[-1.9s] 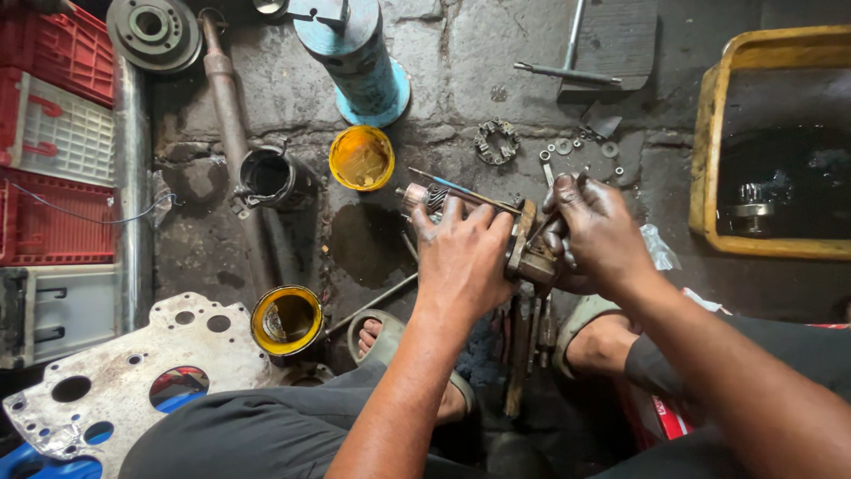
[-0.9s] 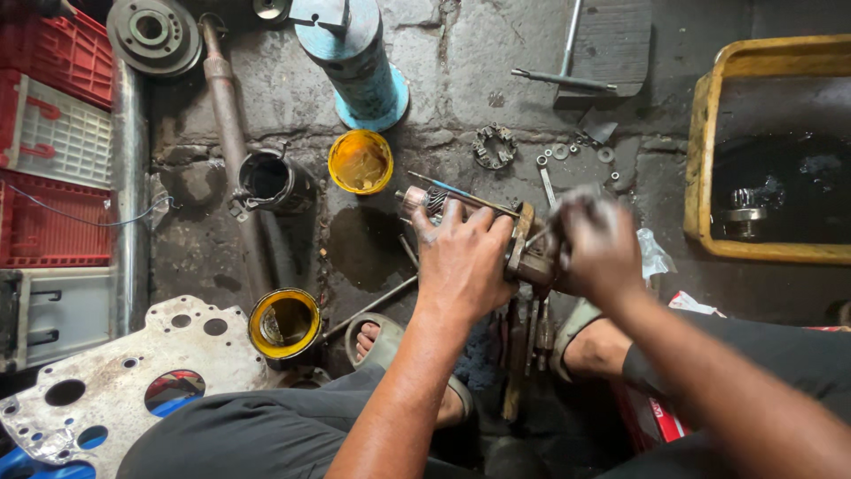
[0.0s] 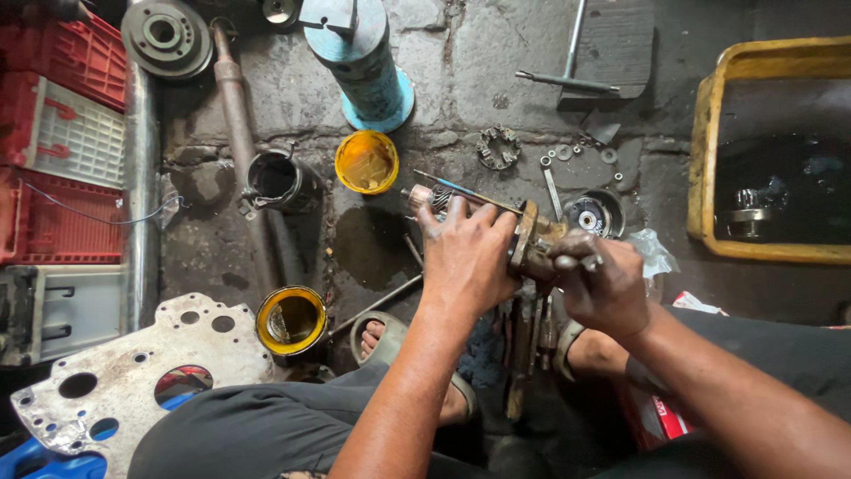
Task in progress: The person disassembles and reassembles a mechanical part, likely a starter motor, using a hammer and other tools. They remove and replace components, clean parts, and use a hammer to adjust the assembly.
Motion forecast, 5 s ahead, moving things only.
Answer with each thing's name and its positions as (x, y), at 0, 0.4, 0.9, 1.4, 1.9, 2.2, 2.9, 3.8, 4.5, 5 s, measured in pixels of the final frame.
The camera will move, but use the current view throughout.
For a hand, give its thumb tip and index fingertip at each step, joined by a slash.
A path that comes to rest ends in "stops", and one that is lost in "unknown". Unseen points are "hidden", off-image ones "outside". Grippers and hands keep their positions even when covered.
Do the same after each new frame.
slim metal wrench: (574, 257) (550, 271) (552, 215) (562, 248) (574, 199) (560, 239) (572, 247) (547, 205) (569, 239) (556, 233)
right hand: (560, 248)/(558, 247) (547, 281)/(535, 269) (564, 192)/(555, 203) (549, 247)/(548, 245) (583, 180)/(569, 195) (550, 238)/(545, 233) (558, 244)/(556, 244) (552, 194)/(547, 206) (559, 234)/(554, 238) (546, 228)/(543, 234)

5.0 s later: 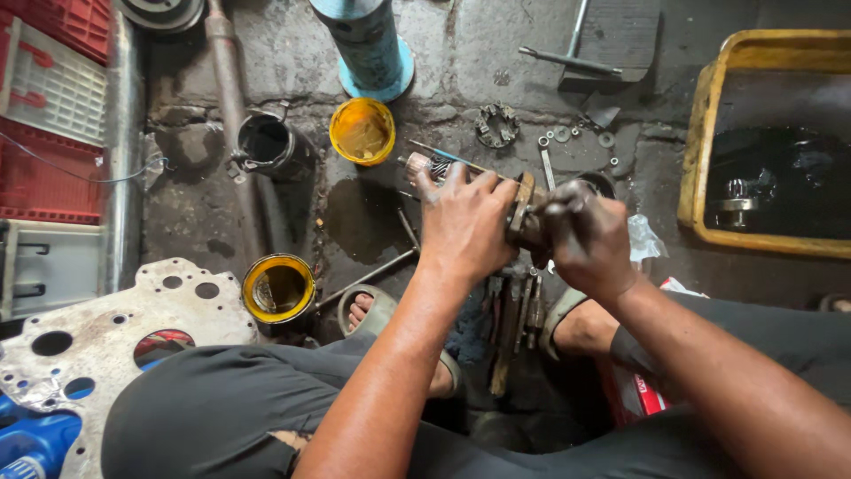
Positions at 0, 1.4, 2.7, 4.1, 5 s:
slim metal wrench: (558, 208) (569, 258) (566, 173) (558, 157) (560, 270)
left hand: (502, 239)/(506, 199) (517, 244)/(505, 192) (516, 235)/(503, 194) (528, 242)/(505, 198) (505, 218)/(507, 196)
right hand: (549, 202)/(545, 209) (564, 271)/(558, 239) (565, 143)/(573, 176) (554, 140)/(558, 169) (547, 260)/(543, 246)

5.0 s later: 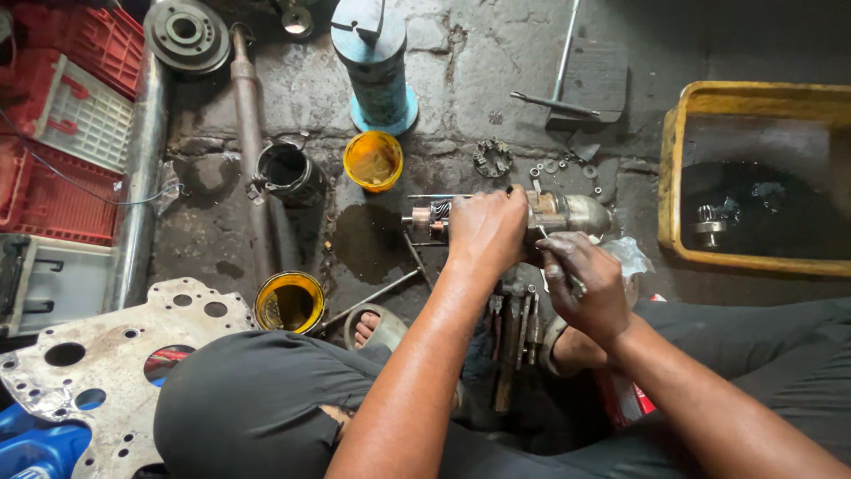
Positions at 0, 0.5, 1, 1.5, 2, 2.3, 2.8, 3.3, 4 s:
slim metal wrench: (562, 262) (552, 269) (545, 183) (556, 265) (549, 185) (571, 169) (554, 269) (547, 192) (558, 265)
left hand: (510, 226)/(511, 206) (510, 225)/(510, 207) (535, 256)/(506, 206) (507, 222)/(507, 207) (534, 255)/(507, 211) (536, 257)/(510, 211) (493, 250)/(478, 209) (480, 234)/(480, 214) (485, 239)/(479, 219)
right hand: (550, 254)/(547, 242) (541, 271)/(537, 249) (542, 169)/(541, 185) (543, 264)/(536, 246) (543, 198)/(545, 205) (573, 169)/(573, 191) (541, 263)/(534, 242) (536, 191)/(535, 204) (546, 259)/(540, 252)

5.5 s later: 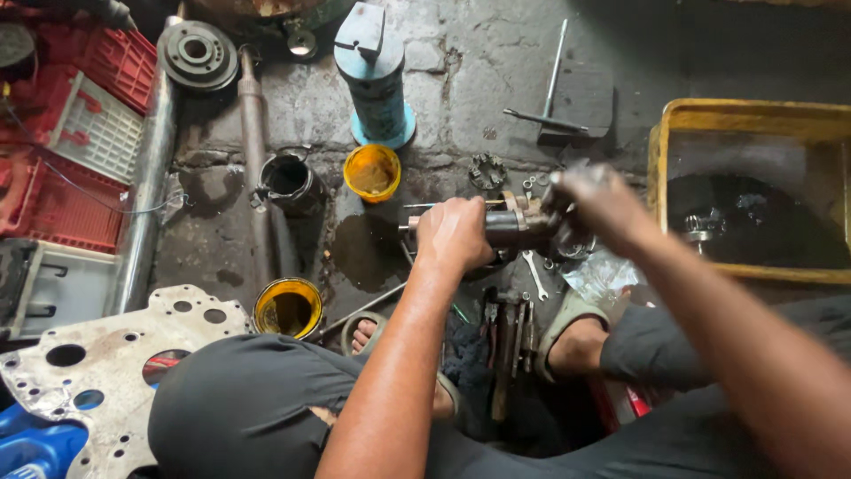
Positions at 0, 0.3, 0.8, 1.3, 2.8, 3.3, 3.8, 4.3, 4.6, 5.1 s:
metal starter motor assembly: (507, 225) (506, 227) (502, 229) (507, 221) (513, 230) (515, 227) (509, 238) (520, 236) stops
slim metal wrench: (565, 206) (563, 252) (557, 217) (566, 175) (557, 252) (538, 190) (605, 201) (568, 199) (558, 192) (538, 196)
left hand: (479, 241)/(475, 223) (483, 245)/(475, 223) (478, 236)/(480, 223) (482, 237)/(480, 212) (503, 241)/(504, 216) (508, 235)/(507, 225) (500, 250)/(504, 226) (506, 247)/(510, 230) stops
right hand: (562, 175)/(558, 200) (552, 246)/(547, 233) (544, 231)/(544, 237) (557, 190)/(553, 202) (542, 249)/(540, 253) (533, 205)/(540, 214) (592, 175)/(579, 218) (557, 205)/(554, 217) (542, 197)/(547, 214) (528, 198)/(526, 205)

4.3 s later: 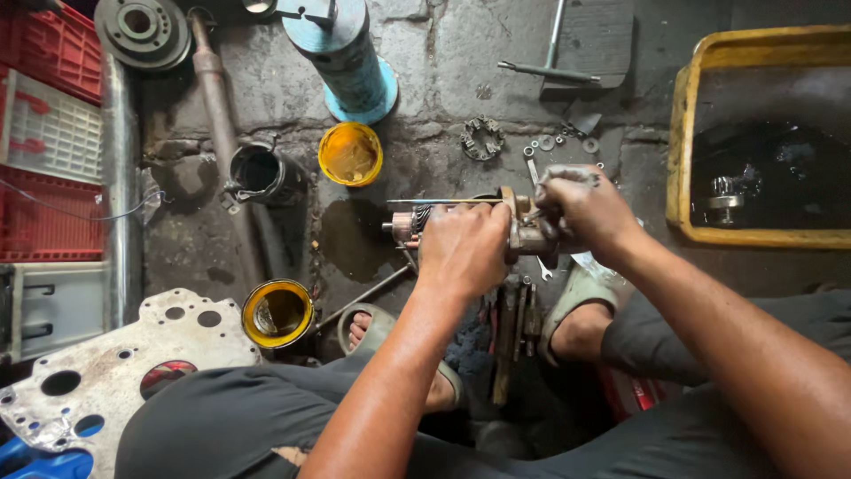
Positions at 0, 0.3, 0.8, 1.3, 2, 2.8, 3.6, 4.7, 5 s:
slim metal wrench: (561, 184) (547, 179) (531, 176) (553, 128) (551, 276) (535, 279) (568, 256) (525, 264) (531, 248)
left hand: (492, 243)/(496, 223) (494, 244)/(496, 221) (493, 248)/(499, 221) (496, 245)/(495, 216) (502, 249)/(499, 219) (496, 245)/(497, 220) (504, 236)/(500, 211) (496, 227)/(495, 205) (498, 234)/(492, 219)
right hand: (549, 191)/(545, 206) (530, 185)/(535, 206) (519, 178)/(517, 188) (536, 140)/(540, 150) (546, 300)/(545, 270) (529, 294)/(524, 254) (569, 268)/(559, 242) (527, 268)/(526, 255) (532, 261)/(532, 250)

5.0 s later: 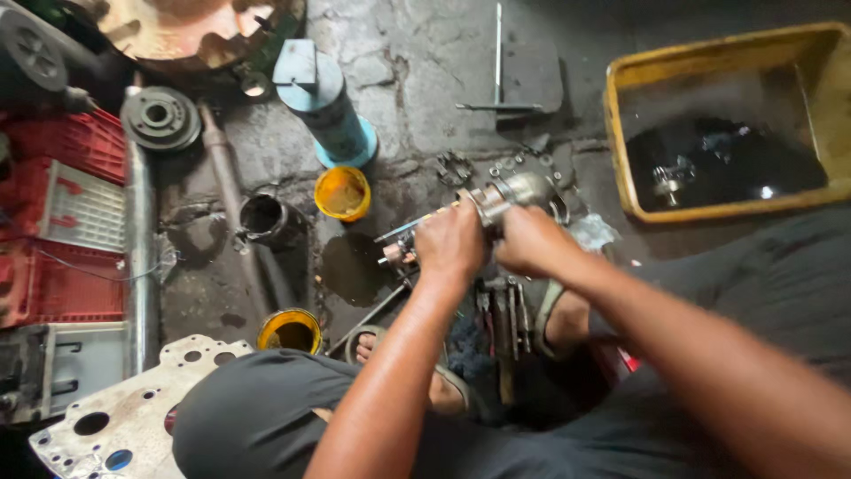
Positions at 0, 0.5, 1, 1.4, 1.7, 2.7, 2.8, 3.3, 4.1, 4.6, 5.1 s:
slim metal wrench: (503, 232) (510, 255) (505, 252) (530, 234) (512, 251) (501, 253) (500, 252) (496, 226) (522, 209) (507, 210) (489, 182)
left hand: (473, 224)/(465, 212) (476, 232)/(467, 206) (471, 219)/(466, 207) (473, 223)/(462, 201) (475, 227)/(464, 203) (476, 227)/(466, 214) (475, 226)/(467, 211) (473, 219)/(470, 203) (474, 229)/(466, 193) (461, 252)/(449, 232) (466, 237)/(463, 221)
right hand: (505, 242)/(504, 234) (502, 252)/(501, 244) (506, 248)/(501, 237) (524, 242)/(525, 236) (509, 251)/(502, 237) (505, 256)/(499, 240) (506, 259)/(499, 241) (511, 239)/(514, 234) (517, 214)/(511, 201) (506, 213)/(502, 201) (491, 197)/(503, 197)

